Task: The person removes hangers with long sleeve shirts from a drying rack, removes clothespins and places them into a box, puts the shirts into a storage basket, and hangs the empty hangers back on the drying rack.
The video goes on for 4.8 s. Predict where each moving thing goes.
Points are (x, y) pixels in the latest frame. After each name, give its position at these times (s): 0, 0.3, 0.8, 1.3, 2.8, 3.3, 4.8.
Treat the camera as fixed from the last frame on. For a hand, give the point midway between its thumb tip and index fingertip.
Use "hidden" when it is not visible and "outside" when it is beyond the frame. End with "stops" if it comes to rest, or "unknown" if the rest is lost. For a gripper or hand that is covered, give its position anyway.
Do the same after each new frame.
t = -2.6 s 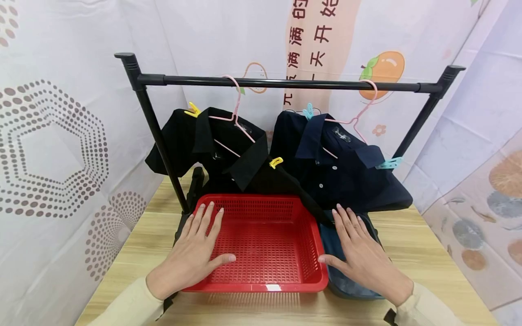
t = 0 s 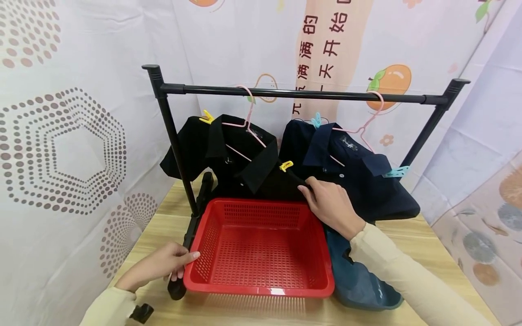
black long sleeve shirt: (243, 172) (243, 173) (243, 172) (248, 178) (278, 187) (263, 204) (252, 234)
pink wire hanger: (247, 128) (246, 128) (246, 128) (244, 127) (284, 139) (263, 164) (251, 214)
yellow clothespin: (286, 166) (286, 166) (286, 166) (298, 152) (341, 174) (327, 194) (304, 237)
yellow clothespin: (207, 118) (207, 118) (207, 118) (200, 135) (221, 145) (197, 177) (200, 228)
right hand: (303, 192) (302, 191) (301, 184) (319, 167) (360, 196) (349, 214) (320, 256)

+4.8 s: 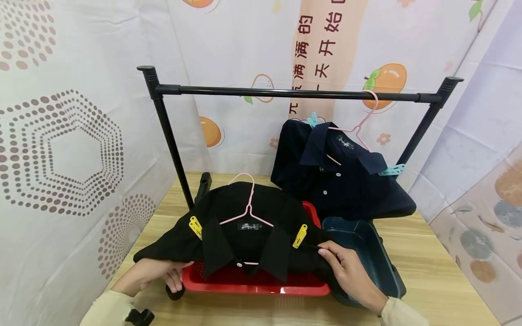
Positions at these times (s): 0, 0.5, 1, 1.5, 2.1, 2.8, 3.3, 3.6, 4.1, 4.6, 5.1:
left hand: (183, 273) (172, 276) (170, 279) (180, 233) (185, 249) (184, 258) (183, 254) (182, 255) (185, 255) (189, 254) (190, 253)
right hand: (317, 255) (317, 255) (317, 254) (319, 251) (317, 247) (316, 246) (315, 242) (311, 235) (296, 236) stops

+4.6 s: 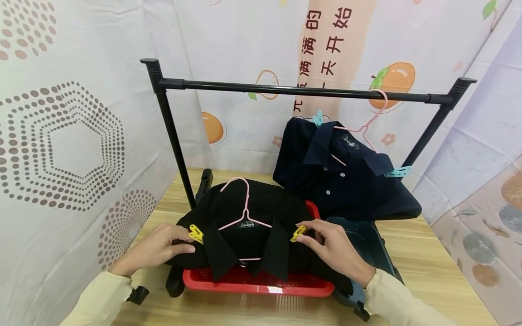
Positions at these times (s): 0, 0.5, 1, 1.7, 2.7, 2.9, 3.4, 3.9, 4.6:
yellow clothespin: (299, 234) (298, 233) (298, 235) (300, 234) (301, 231) (303, 230) (309, 229) (315, 229) (322, 229)
right hand: (297, 235) (298, 236) (299, 236) (304, 233) (305, 228) (307, 227) (313, 227) (319, 226) (326, 226)

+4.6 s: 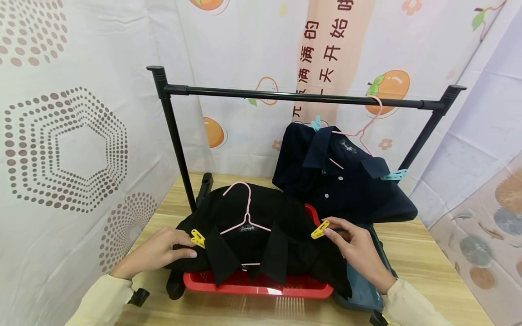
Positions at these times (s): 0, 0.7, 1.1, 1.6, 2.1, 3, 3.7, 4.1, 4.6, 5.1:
yellow clothespin: (321, 230) (329, 230) (336, 230) (346, 235) (359, 241) (362, 245) (362, 245) (363, 248) (358, 256) (358, 256)
right hand: (324, 228) (334, 228) (341, 229) (351, 234) (362, 238) (360, 245) (360, 253) stops

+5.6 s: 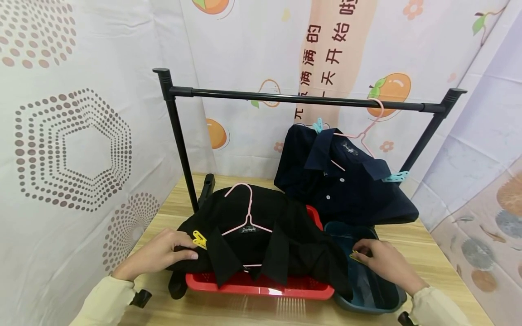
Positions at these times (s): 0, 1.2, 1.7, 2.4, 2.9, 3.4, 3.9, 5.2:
right hand: (354, 256) (330, 240) (313, 239) (288, 243) (270, 245) (252, 248) (224, 246) (188, 254)

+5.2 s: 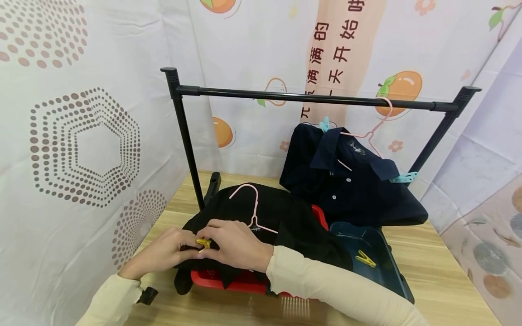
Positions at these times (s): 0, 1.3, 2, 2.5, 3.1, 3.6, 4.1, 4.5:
black long sleeve shirt: (265, 231) (263, 232) (267, 231) (271, 229) (280, 227) (258, 247) (260, 245) (259, 242)
pink wire hanger: (254, 224) (254, 223) (255, 221) (255, 211) (256, 206) (256, 206) (255, 209) (252, 222)
yellow clothespin: (203, 243) (198, 237) (206, 229) (214, 229) (227, 227) (237, 226) (248, 226) (255, 224)
right hand: (193, 251) (190, 244) (197, 236) (206, 232) (220, 228) (230, 228) (242, 226) (249, 225)

